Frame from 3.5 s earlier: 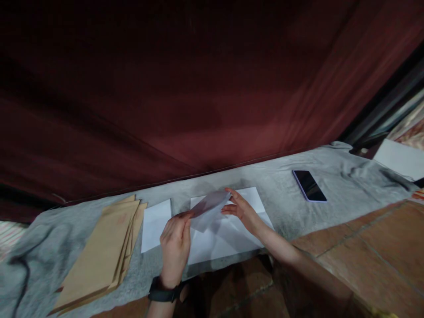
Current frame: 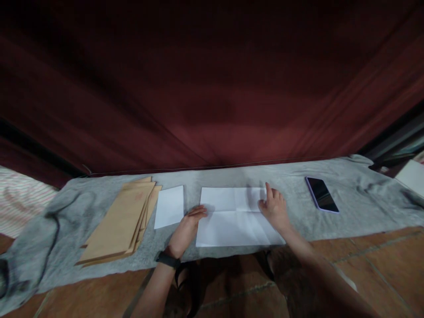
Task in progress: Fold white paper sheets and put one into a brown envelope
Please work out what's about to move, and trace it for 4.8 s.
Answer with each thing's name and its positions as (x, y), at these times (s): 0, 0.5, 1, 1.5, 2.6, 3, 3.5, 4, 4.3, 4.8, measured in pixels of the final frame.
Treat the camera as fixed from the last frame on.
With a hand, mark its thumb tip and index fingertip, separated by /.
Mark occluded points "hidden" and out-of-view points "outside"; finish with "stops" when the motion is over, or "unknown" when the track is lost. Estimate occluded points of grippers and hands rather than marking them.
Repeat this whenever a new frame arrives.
creased white paper sheet: (170, 206) (170, 206) (171, 200) (182, 197) (205, 197) (230, 216) (249, 168) (235, 214) (235, 215) hidden
left hand: (196, 220)/(210, 218) (195, 215)/(200, 207) (183, 209)/(168, 205) (176, 207)/(176, 202) (171, 201)/(178, 197) (186, 219)/(193, 224) (195, 167)/(205, 168) (197, 221)/(205, 225) (192, 233)/(208, 230) (193, 232)/(210, 228)
right hand: (261, 200)/(265, 185) (231, 223)/(225, 210) (231, 223)/(225, 209) (231, 214)/(227, 201) (257, 188)/(249, 189) (292, 240)/(278, 230) (302, 172)/(293, 168) (281, 240)/(267, 234) (283, 243)/(266, 237) (244, 221)/(234, 211)

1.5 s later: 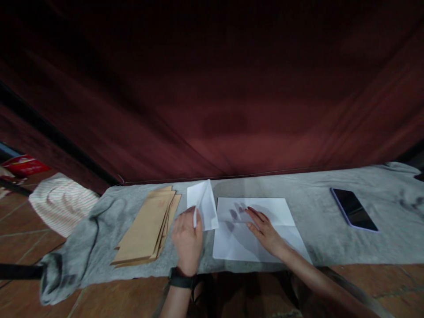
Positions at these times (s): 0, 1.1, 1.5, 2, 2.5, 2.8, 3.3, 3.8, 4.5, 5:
creased white paper sheet: (202, 206) (225, 207) (252, 228) (270, 179) (255, 225) (254, 226) hidden hidden hidden hidden
left hand: (196, 215)/(196, 210) (193, 209)/(199, 206) (207, 228)/(214, 233) (215, 178)/(224, 178) (215, 230)/(223, 235) (210, 242)/(226, 241) (211, 241)/(228, 238) (215, 235)/(228, 236) (241, 237)/(244, 225) (246, 239)/(248, 226)
right hand: (249, 225)/(244, 212) (277, 200)/(267, 200) (321, 259)/(303, 246) (326, 183)/(316, 179) (307, 258)/(289, 250) (309, 263)/(289, 253) (263, 233)/(252, 222) (253, 237)/(245, 222) (252, 238)/(245, 223) (250, 228)/(245, 214)

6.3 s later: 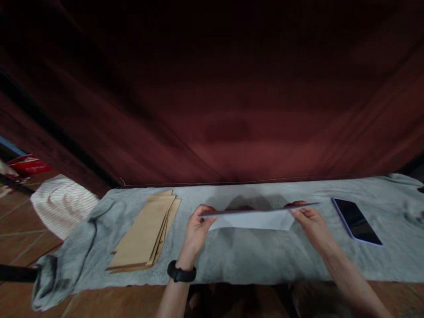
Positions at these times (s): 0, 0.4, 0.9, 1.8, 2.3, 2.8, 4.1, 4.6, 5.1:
stack of white paper sheets: (253, 216) (246, 209) (220, 225) (188, 221) (191, 224) stops
left hand: (218, 217)/(214, 212) (219, 214)/(216, 209) (199, 227)/(195, 221) (190, 246)/(183, 238) unknown

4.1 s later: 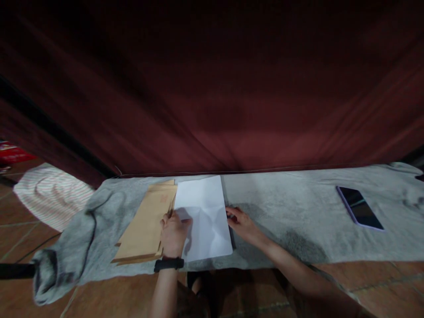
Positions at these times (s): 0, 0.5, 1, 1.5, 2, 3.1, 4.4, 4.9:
smartphone in a purple case: (360, 208) (360, 208) (360, 208) (360, 208) (360, 208) (351, 197) (247, 209) (245, 207)
left hand: (186, 220)/(178, 215) (187, 218)/(176, 213) (188, 219)/(182, 214) (204, 219)/(202, 208) (210, 216)/(206, 206) (238, 212)/(239, 206) (241, 203)/(250, 202) (237, 198)/(247, 202)
right hand: (230, 220)/(221, 212) (230, 221)/(222, 211) (226, 221)/(219, 209) (234, 217)/(230, 205) (275, 203)/(270, 196) (343, 202)/(364, 202) (259, 216)/(255, 199) (260, 209)/(252, 202)

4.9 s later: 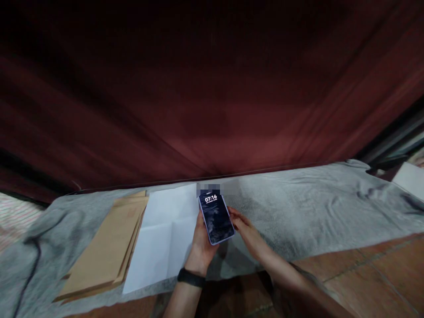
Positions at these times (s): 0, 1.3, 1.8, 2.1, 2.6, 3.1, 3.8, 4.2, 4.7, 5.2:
smartphone in a purple case: (216, 216) (215, 216) (216, 216) (216, 217) (219, 216) (219, 215) (221, 216) (235, 216) (283, 210) (321, 205)
left hand: (209, 208)/(219, 210) (208, 209)/(219, 208) (209, 208)/(220, 206) (207, 209)/(218, 207) (210, 209)/(220, 207) (210, 209)/(221, 207) (211, 210)/(221, 207) (228, 212)/(241, 212) (165, 229)/(148, 224) (160, 238)/(142, 239)
right hand: (231, 217)/(225, 210) (224, 226)/(226, 208) unknown

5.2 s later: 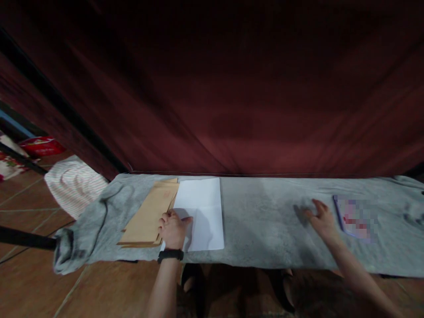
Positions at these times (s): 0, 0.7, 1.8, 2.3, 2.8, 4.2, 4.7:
left hand: (188, 217)/(174, 215) (187, 217)/(176, 217) (190, 211)/(181, 209) (216, 203)/(209, 207) (211, 208)/(211, 212) (208, 209)/(213, 211) (214, 234)/(214, 213)
right hand: (302, 212)/(305, 203) (223, 223)/(217, 212) (213, 230)/(214, 207) (213, 232)/(211, 208) (213, 234)/(209, 213) (222, 223)/(217, 213) (227, 224)/(219, 216)

